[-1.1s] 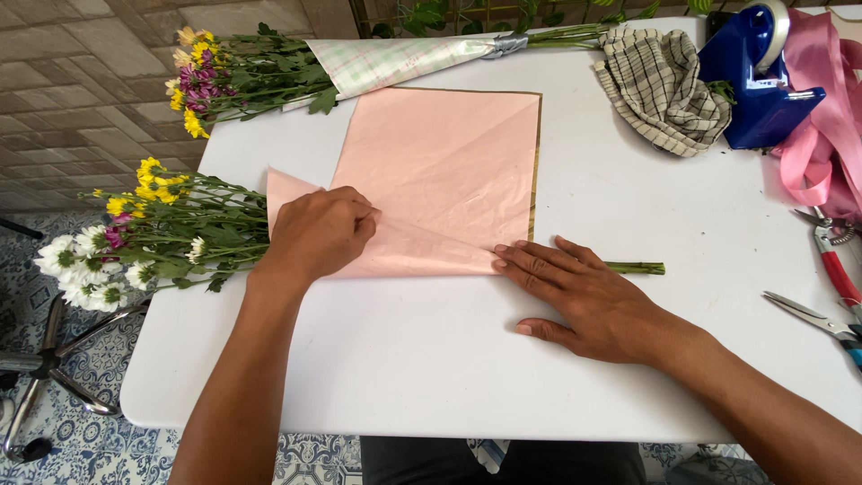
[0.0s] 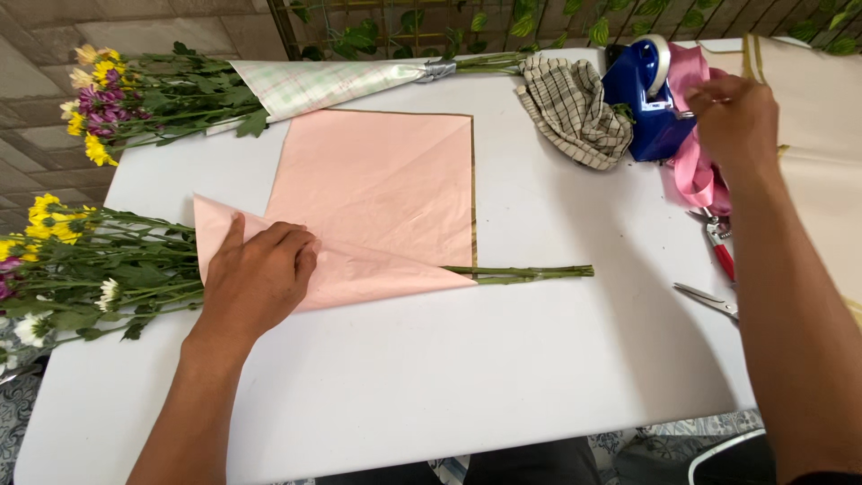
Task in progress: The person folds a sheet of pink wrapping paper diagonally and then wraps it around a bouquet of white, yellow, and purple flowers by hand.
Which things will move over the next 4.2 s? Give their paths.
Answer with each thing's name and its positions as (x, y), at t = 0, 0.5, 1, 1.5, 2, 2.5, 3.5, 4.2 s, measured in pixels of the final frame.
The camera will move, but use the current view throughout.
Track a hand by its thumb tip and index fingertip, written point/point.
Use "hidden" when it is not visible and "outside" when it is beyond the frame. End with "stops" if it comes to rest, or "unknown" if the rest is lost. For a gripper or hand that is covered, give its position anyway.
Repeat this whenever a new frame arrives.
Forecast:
pink wrapping paper with gold edge: (364, 209) (364, 208) (361, 209) (361, 207) (355, 209) (343, 203) (350, 205) (344, 211)
piece of clear tape: hidden hidden (680, 115) (681, 129) (521, 166) (334, 209) (317, 232) hidden
right hand: (698, 94)/(674, 102) (705, 113)/(691, 109) (695, 119)/(685, 122) (689, 136)/(704, 115) (662, 125)/(690, 62) (353, 225)/(334, 220) (319, 229)/(331, 202) (437, 157)/(466, 137)

